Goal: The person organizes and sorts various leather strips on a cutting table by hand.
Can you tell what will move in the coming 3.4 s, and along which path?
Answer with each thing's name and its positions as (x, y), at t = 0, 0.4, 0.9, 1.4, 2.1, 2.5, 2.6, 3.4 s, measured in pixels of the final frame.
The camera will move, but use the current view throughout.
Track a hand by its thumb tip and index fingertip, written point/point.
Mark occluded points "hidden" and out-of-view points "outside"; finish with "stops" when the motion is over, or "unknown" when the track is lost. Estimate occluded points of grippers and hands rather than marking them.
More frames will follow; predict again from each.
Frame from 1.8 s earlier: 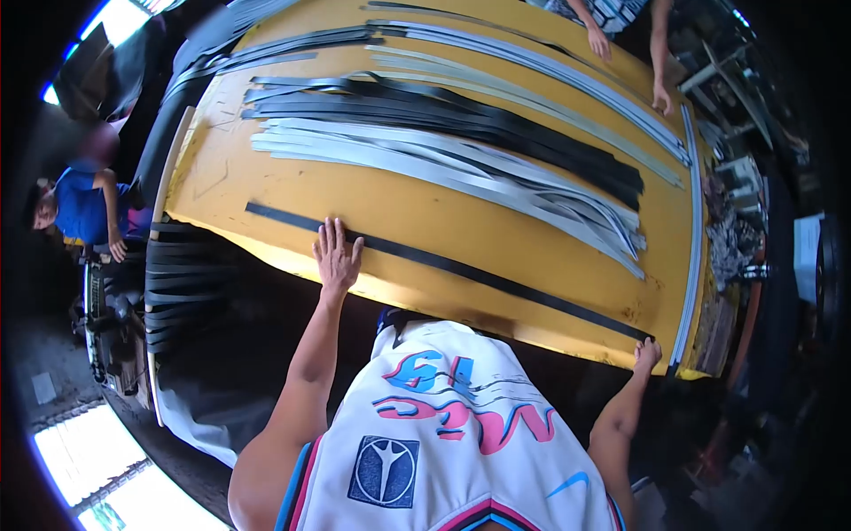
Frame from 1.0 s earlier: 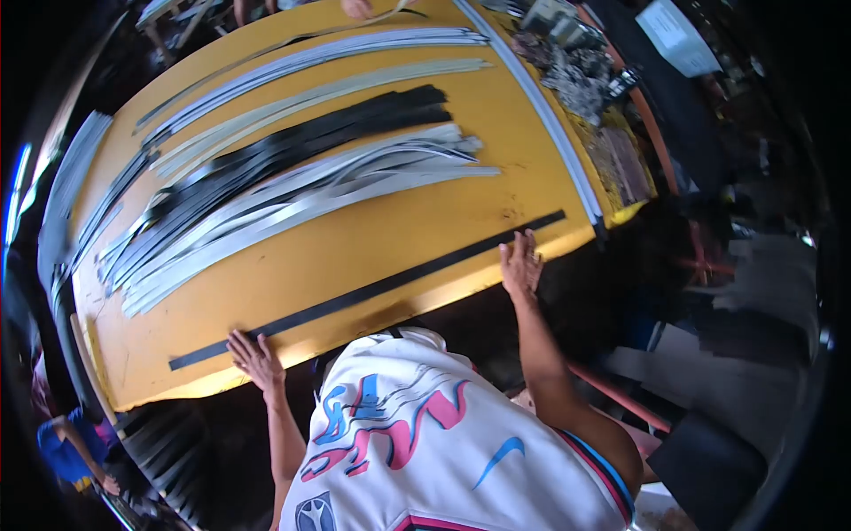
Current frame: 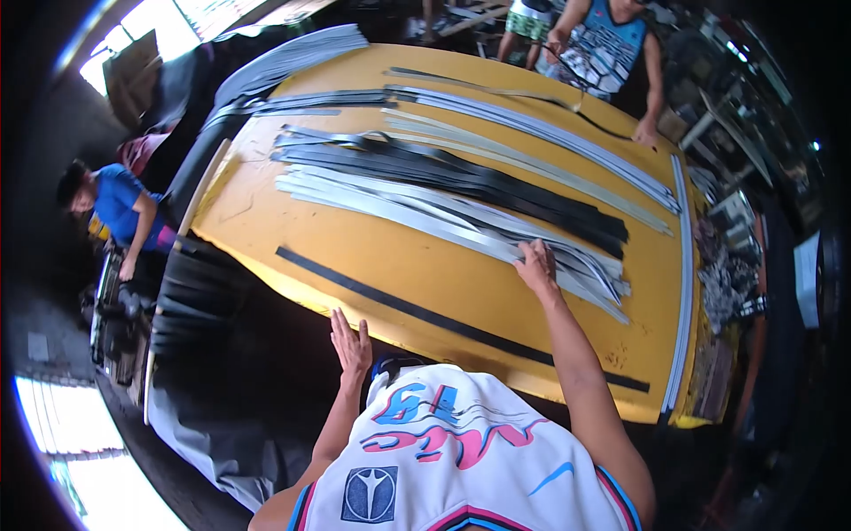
light gray leather strip: hidden hidden (473, 225) (412, 166) (469, 125) (470, 105) (469, 100) (458, 66)
left hand: (363, 322)/(336, 309) (406, 294)/(403, 289) (493, 218)/(506, 223) (397, 195)/(422, 185) (421, 158)/(452, 157) (408, 132)/(444, 130) (410, 132)/(445, 130) (429, 89)/(461, 94)
right hand: (516, 262)/(521, 246) (524, 251)/(528, 238) (544, 256)/(551, 243) (567, 250)/(569, 247) (583, 263)/(583, 257) (594, 261)/(598, 261) (589, 261)/(597, 261) (583, 256)/(599, 260)

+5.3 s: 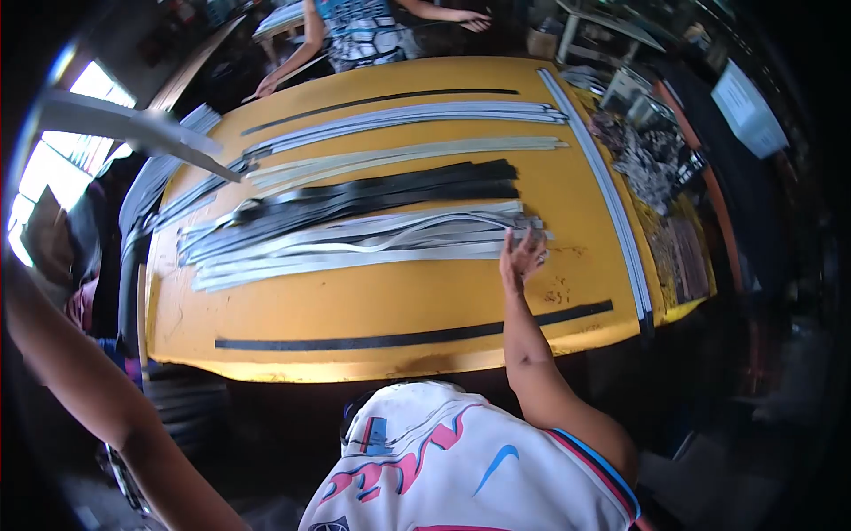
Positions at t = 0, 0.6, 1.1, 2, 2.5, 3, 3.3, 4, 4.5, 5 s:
light gray leather strip: (86, 115) (119, 399) (214, 407) (290, 427) (217, 375) (231, 344) (242, 346) stops
right hand: (507, 232)/(530, 226) (269, 407)/(260, 384) (451, 376)/(453, 362) (342, 406)/(334, 400) (218, 365)/(217, 359) (215, 345)/(221, 342) (221, 344)/(227, 343) (233, 342)/(239, 344) stops

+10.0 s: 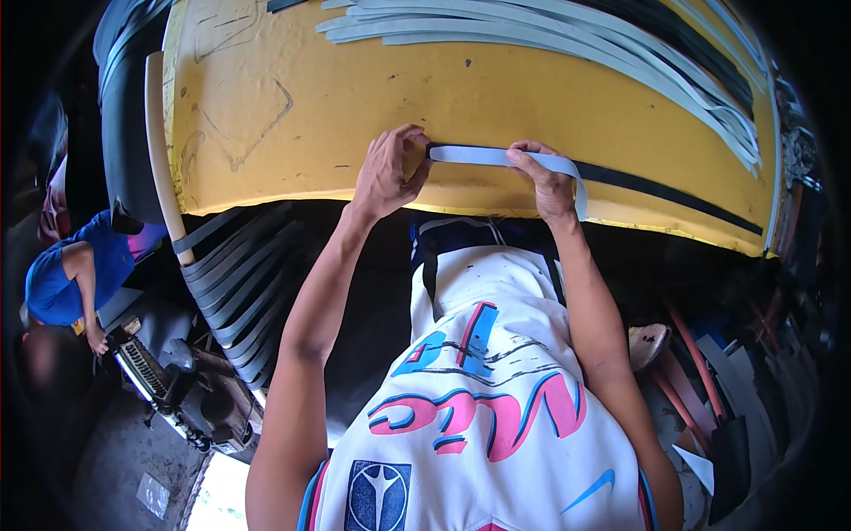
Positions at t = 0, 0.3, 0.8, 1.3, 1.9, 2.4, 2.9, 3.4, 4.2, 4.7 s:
left hand: (425, 162)/(420, 131) (426, 163)/(420, 130) (426, 163)/(423, 132) (418, 163)/(422, 132) (409, 159)/(422, 131) (420, 160)/(424, 130) (421, 160)/(424, 131) (418, 159)/(424, 133) (434, 159)/(437, 146) (417, 154)/(427, 133)

